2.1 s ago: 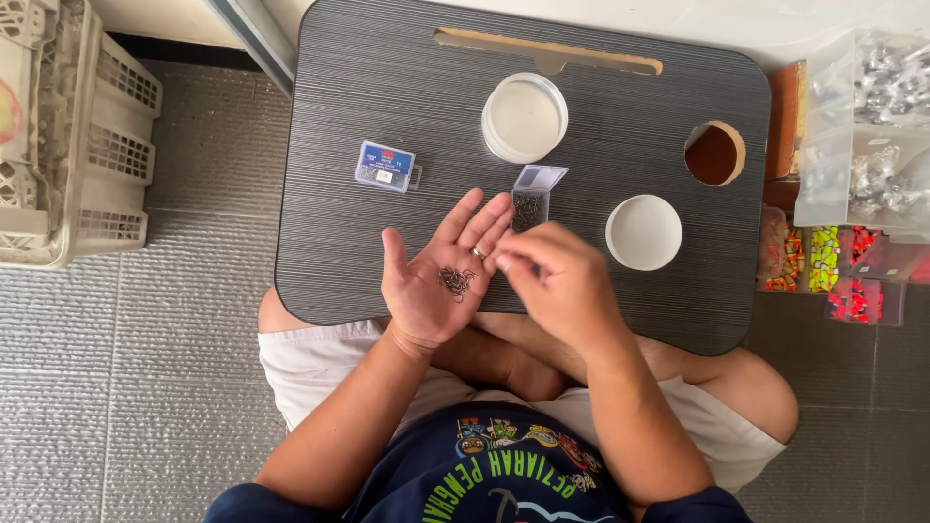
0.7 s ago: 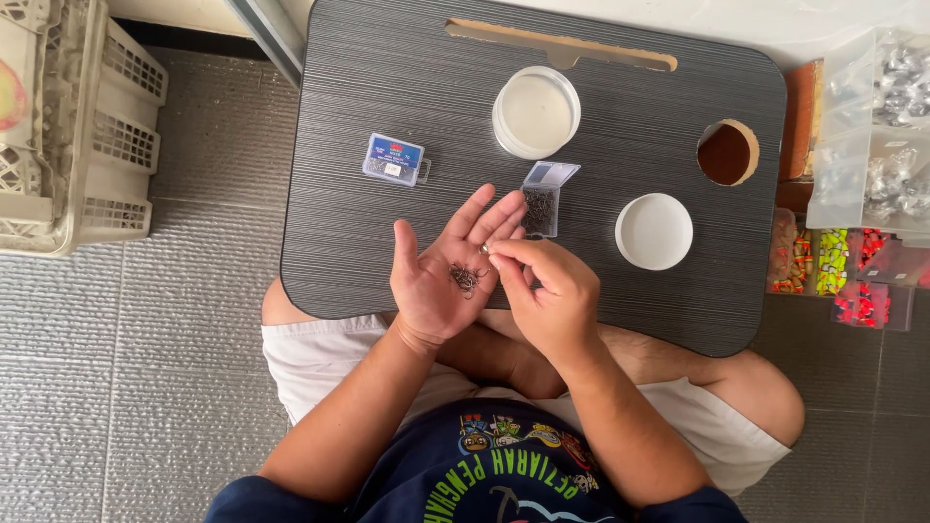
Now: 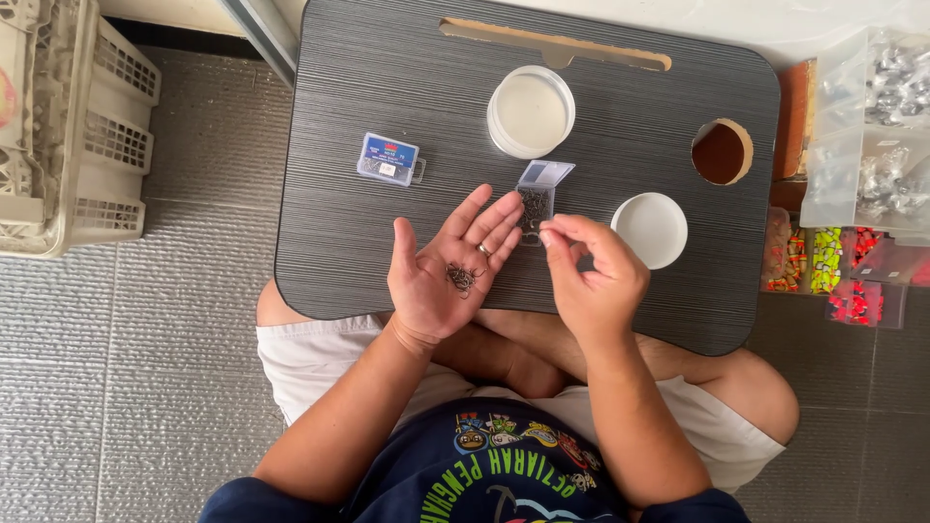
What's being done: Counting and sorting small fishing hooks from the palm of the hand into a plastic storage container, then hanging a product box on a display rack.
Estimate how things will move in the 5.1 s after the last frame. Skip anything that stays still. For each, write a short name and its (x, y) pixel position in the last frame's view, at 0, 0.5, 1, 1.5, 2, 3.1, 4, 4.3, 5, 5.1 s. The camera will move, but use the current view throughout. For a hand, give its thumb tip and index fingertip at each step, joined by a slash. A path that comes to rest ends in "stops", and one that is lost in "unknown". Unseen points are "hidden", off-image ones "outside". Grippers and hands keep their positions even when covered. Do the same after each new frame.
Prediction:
left hand: (388, 224)/(490, 187) (389, 223)/(491, 186) (386, 221)/(481, 179) (384, 221)/(482, 180) (380, 222)/(479, 181) (384, 221)/(482, 183) (381, 222)/(481, 183) (380, 222)/(478, 183) (368, 229)/(477, 182) (369, 230)/(478, 183)
right hand: (548, 228)/(555, 218) (561, 215)/(564, 210) (566, 211)/(569, 206) (524, 231)/(522, 225) (480, 268)/(474, 261) (552, 223)/(547, 221) (464, 274)/(462, 269) (468, 263)/(459, 264) (486, 257)/(476, 256) (483, 260)/(472, 258)

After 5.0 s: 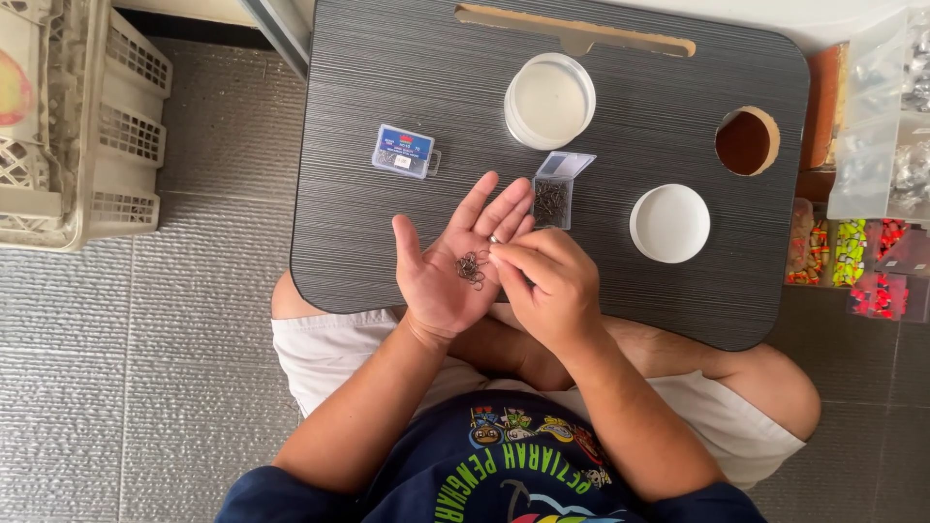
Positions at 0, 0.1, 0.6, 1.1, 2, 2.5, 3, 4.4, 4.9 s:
right hand: (504, 251)/(494, 250) (500, 254)/(490, 253) (557, 226)/(555, 218) (551, 227)/(547, 213) (491, 266)/(489, 262) (496, 264)/(492, 261) (515, 245)/(508, 245) (565, 200)/(572, 188) (497, 245)/(489, 237)

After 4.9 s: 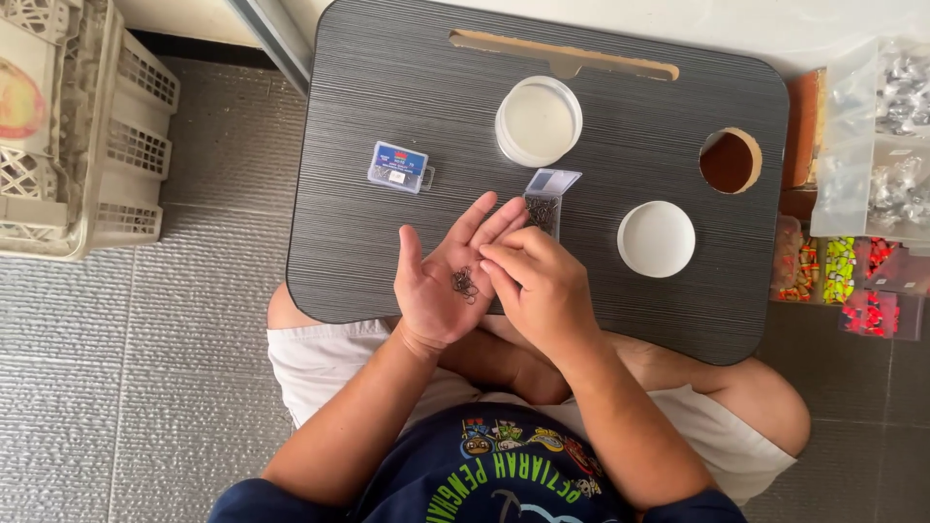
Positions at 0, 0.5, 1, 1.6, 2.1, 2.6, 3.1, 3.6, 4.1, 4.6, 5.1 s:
right hand: (488, 259)/(481, 251) (479, 267)/(479, 263) (553, 253)/(549, 248) (549, 231)/(553, 216) (470, 269)/(467, 262) (467, 263)/(466, 259) (479, 256)/(477, 254) (522, 243)/(519, 224) (570, 220)/(576, 203) (556, 214)/(552, 201) (554, 215)/(554, 200)

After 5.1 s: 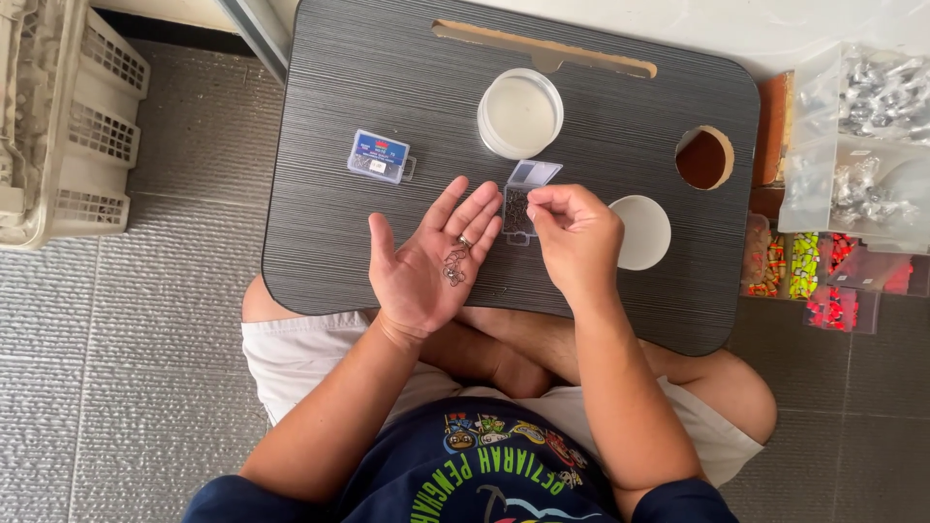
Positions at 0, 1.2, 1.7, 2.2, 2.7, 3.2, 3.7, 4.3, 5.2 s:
right hand: (535, 206)/(535, 191) (563, 237)/(558, 230) (478, 250)/(468, 244) (470, 245)/(458, 243) (559, 214)/(566, 191) (501, 231)/(490, 222) (469, 247)/(465, 248) (561, 206)/(552, 203) (502, 237)/(489, 223)

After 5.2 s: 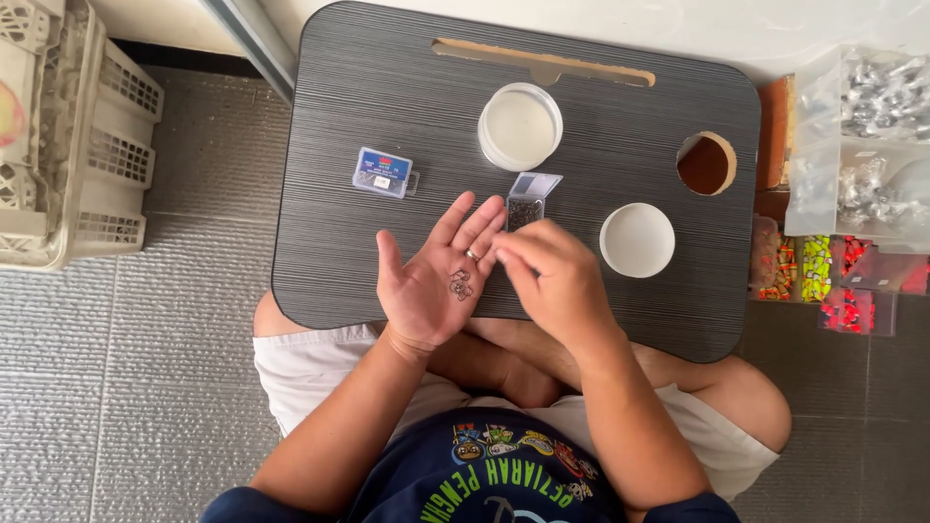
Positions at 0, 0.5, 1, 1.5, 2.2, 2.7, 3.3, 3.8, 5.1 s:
right hand: (503, 249)/(490, 235) (464, 267)/(461, 260) (543, 227)/(541, 214) (480, 262)/(468, 251) (470, 259)/(468, 257) (539, 219)/(541, 210) (454, 271)/(450, 269) (465, 273)/(463, 268) (476, 261)/(472, 247)

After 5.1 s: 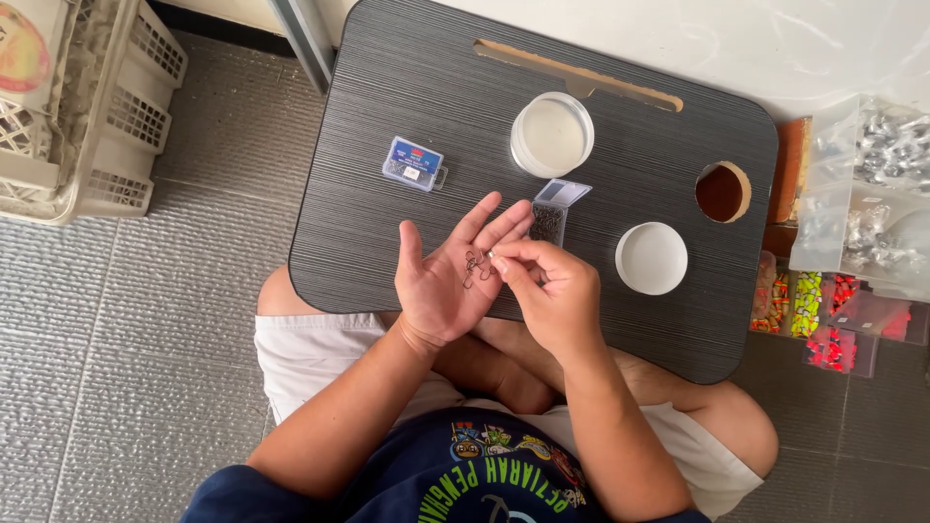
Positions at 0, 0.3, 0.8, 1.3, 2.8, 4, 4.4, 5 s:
right hand: (500, 261)/(498, 247) (498, 273)/(495, 263) (521, 257)/(514, 251) (551, 240)/(551, 220) (550, 236)/(552, 223) (512, 262)/(509, 252) (566, 243)/(569, 227) (507, 259)/(500, 247)

